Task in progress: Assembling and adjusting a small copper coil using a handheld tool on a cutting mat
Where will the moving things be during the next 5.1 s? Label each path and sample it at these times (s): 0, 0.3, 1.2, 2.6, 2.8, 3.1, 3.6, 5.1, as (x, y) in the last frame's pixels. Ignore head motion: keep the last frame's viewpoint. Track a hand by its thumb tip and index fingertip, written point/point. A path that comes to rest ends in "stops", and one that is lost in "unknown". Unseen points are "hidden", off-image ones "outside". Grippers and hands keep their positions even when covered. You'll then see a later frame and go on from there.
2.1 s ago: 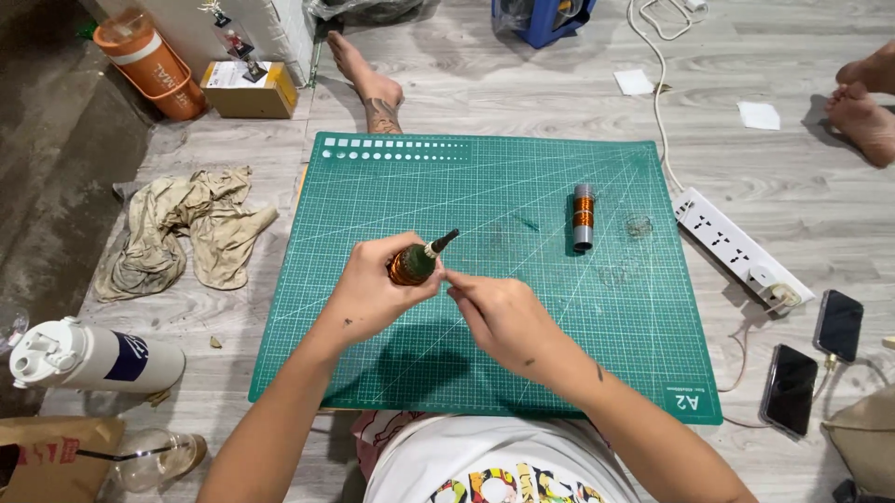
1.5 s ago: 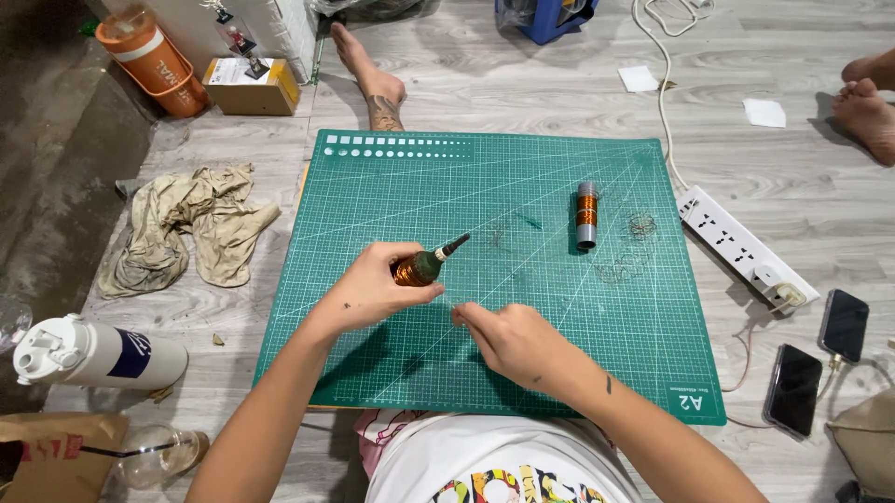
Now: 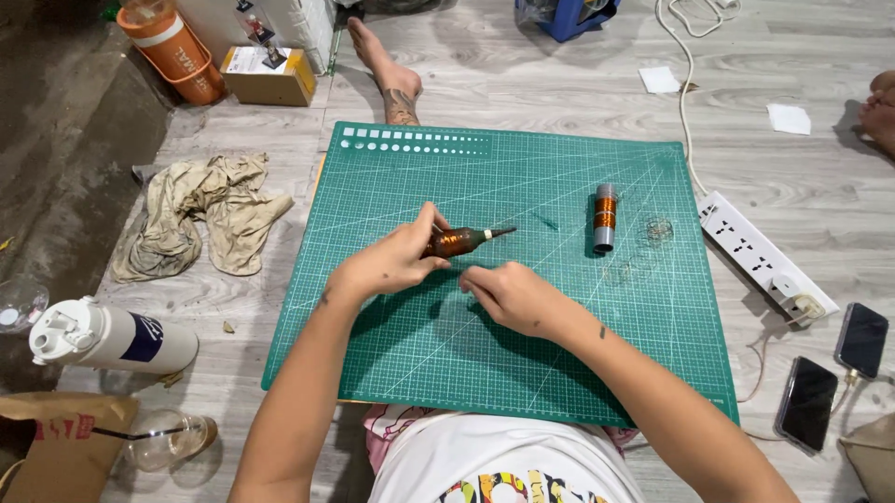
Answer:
green screwdriver wrapped in copper wire: (459, 242) (473, 262) (466, 274) (478, 232) (483, 235) (472, 241) (466, 249) (456, 246)
left hand: (439, 267)/(442, 236) (447, 282)/(456, 247) (443, 294)/(456, 262) (485, 254)/(479, 232) (493, 256)/(485, 231) (496, 264)/(493, 235) (496, 266)/(484, 249) (487, 259)/(483, 252)
right hand: (466, 286)/(475, 293) (489, 282)/(496, 297) (487, 285)/(484, 295) (493, 262)/(505, 273) (501, 262)/(513, 270) (501, 265)/(511, 269) (498, 261)/(508, 269) (493, 270)/(507, 277)

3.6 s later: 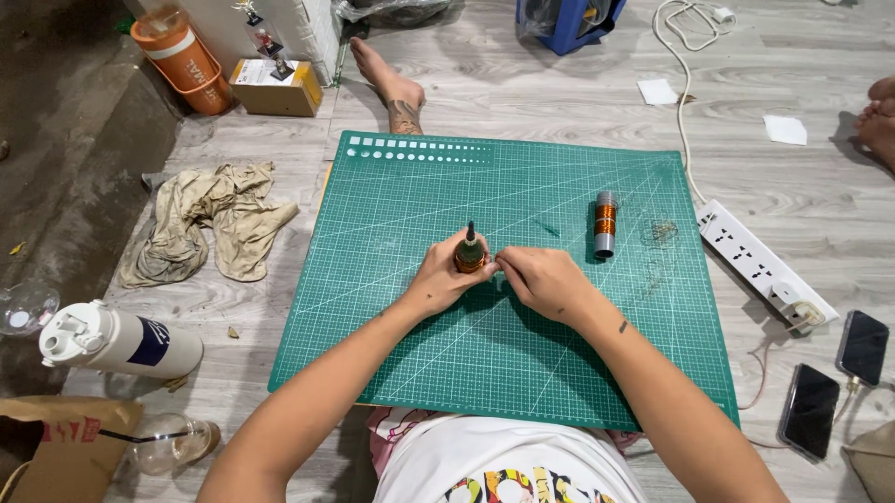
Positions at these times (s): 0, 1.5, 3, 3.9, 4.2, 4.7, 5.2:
green screwdriver wrapped in copper wire: (470, 253) (460, 249) (463, 251) (459, 244) (453, 240) (461, 249) (454, 241)
left hand: (499, 269)/(487, 253) (491, 263)/(487, 256) (487, 259)/(478, 249) (483, 264)/(481, 255) (480, 254)/(476, 248) (487, 270)/(483, 264) (482, 256)/(478, 251)
right hand: (501, 264)/(511, 273) (496, 273)/(510, 280) (496, 267)/(498, 264) (494, 272)/(493, 270) (494, 279)/(494, 272) (505, 259)/(504, 252) (497, 280)/(493, 275)

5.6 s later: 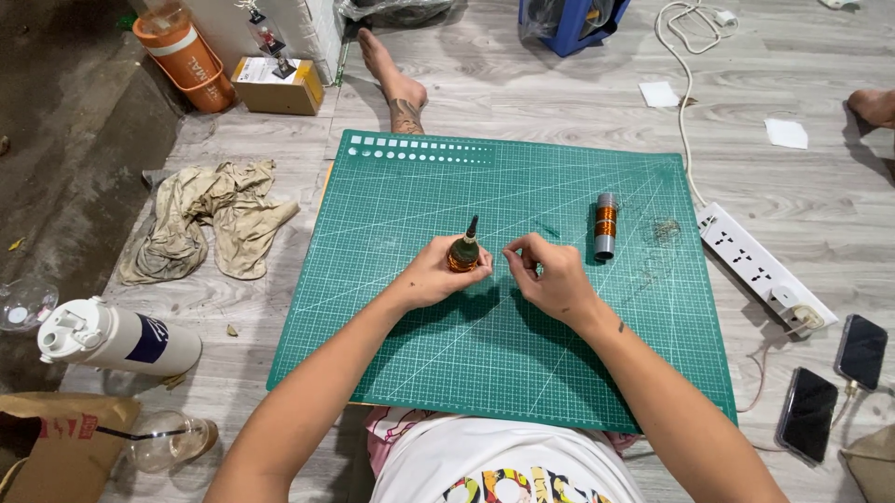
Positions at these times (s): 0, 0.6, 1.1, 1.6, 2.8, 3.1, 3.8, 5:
green screwdriver wrapped in copper wire: (464, 253) (447, 245) (458, 247) (454, 241) (446, 231) (461, 240) (501, 296) (488, 236)
left hand: (489, 275)/(490, 267) (482, 267)/(478, 261) (488, 269)/(486, 262) (481, 257)/(479, 251) (451, 263)/(458, 236) (447, 265)/(456, 237) (474, 310)/(493, 274) (482, 261)/(481, 223)
right hand: (510, 255)/(507, 254) (500, 270)/(501, 275) (490, 272)/(490, 269) (493, 271)/(485, 266) (491, 287)/(493, 292) (494, 291)/(494, 302) (516, 242)/(510, 251) (514, 260)/(505, 278)

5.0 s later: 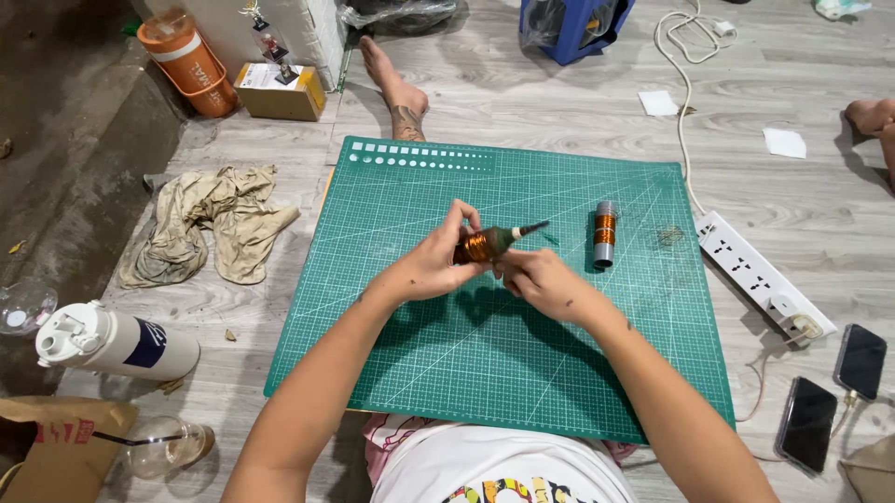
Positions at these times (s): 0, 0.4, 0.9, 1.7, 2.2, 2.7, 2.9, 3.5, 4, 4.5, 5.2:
green screwdriver wrapped in copper wire: (487, 245) (488, 252) (478, 233) (510, 293) (485, 253) (479, 238) (468, 229) (429, 201) (435, 206) (459, 228) (430, 203)
thin loose copper wire strand: hidden hidden (492, 287) hidden hidden (502, 255) (495, 242) (496, 223) (500, 231) (499, 242) (511, 229)
left hand: (481, 270)/(479, 232) (487, 276)/(501, 249) (470, 256)/(481, 228) (479, 301)/(501, 279) (508, 279)/(498, 247) (498, 257)/(492, 251) (492, 246)/(483, 241) (459, 208)/(454, 206) (466, 219)/(458, 214) (488, 247)/(482, 241) (456, 217)/(452, 213)
right hand: (512, 269)/(503, 286) (508, 265)/(518, 289) (494, 278)/(503, 296) (523, 261)/(515, 270) (514, 260)/(507, 272) (512, 261)/(496, 260) (515, 255)/(498, 234) (534, 231)/(525, 222) (527, 236)/(522, 232) (513, 240)/(509, 238) (539, 227)/(532, 225)

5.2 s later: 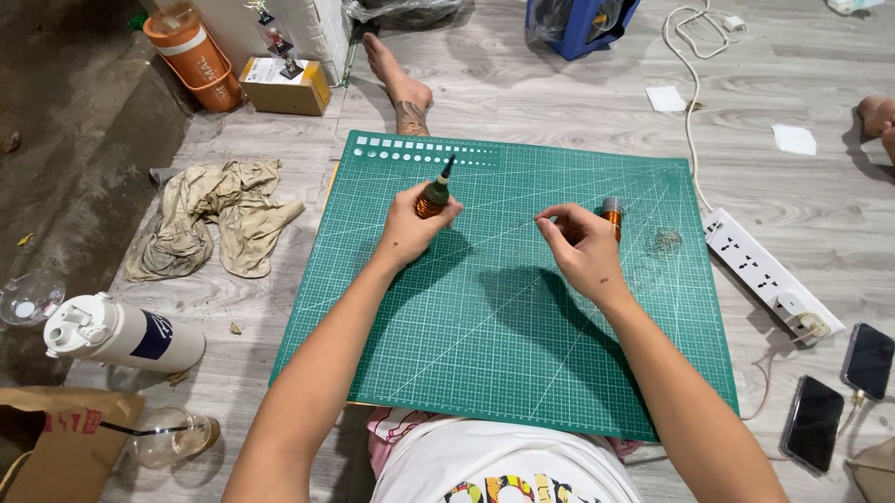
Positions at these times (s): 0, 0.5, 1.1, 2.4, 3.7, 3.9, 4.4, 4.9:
green screwdriver wrapped in copper wire: (434, 197) (472, 231) (479, 241) (481, 243) (473, 230) (472, 230) (467, 223) (474, 234)
thin loose copper wire strand: (515, 224) (503, 243) (503, 253) (505, 256) (499, 249) stops
left hand: (459, 211)/(455, 207) (493, 243)/(483, 235) (496, 259)/(493, 247) (503, 258)/(495, 249) (499, 250)/(494, 244) (499, 249)/(495, 243) (489, 242)/(487, 236) (495, 257)/(494, 247)
right hand: (543, 222)/(536, 219) (519, 242)/(501, 233) (506, 260)/(503, 253) (512, 259)/(506, 258) (500, 263)/(500, 260) (507, 260)/(506, 254) (508, 259)/(504, 256) (514, 249)/(510, 247)

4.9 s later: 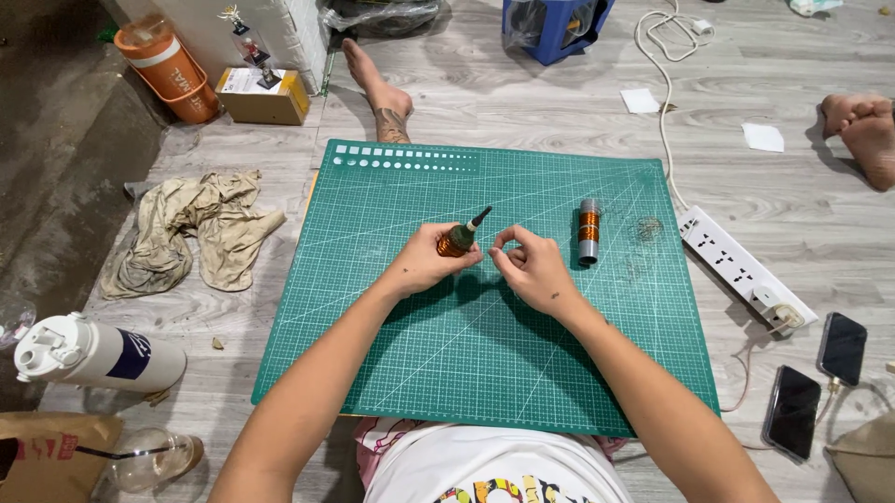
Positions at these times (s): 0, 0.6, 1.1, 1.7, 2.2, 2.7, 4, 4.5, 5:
green screwdriver wrapped in copper wire: (457, 239) (455, 235) (445, 222) (466, 241) (484, 266) (489, 273) (466, 249) (464, 246) (459, 243)
left hand: (479, 262)/(477, 252) (477, 258)/(473, 251) (467, 247)/(463, 236) (462, 260)/(467, 228) (464, 278)/(485, 254) (505, 296)/(496, 258) (488, 266)/(484, 263) (484, 264)/(486, 259) (486, 255)/(485, 248)
right hand: (497, 253)/(493, 251) (493, 253)/(486, 254) (488, 261)/(479, 261) (483, 272)/(478, 275) (504, 248)/(498, 254) (506, 249)/(495, 254) (499, 250)/(489, 245) (489, 264)/(482, 263) (490, 264)/(492, 261)

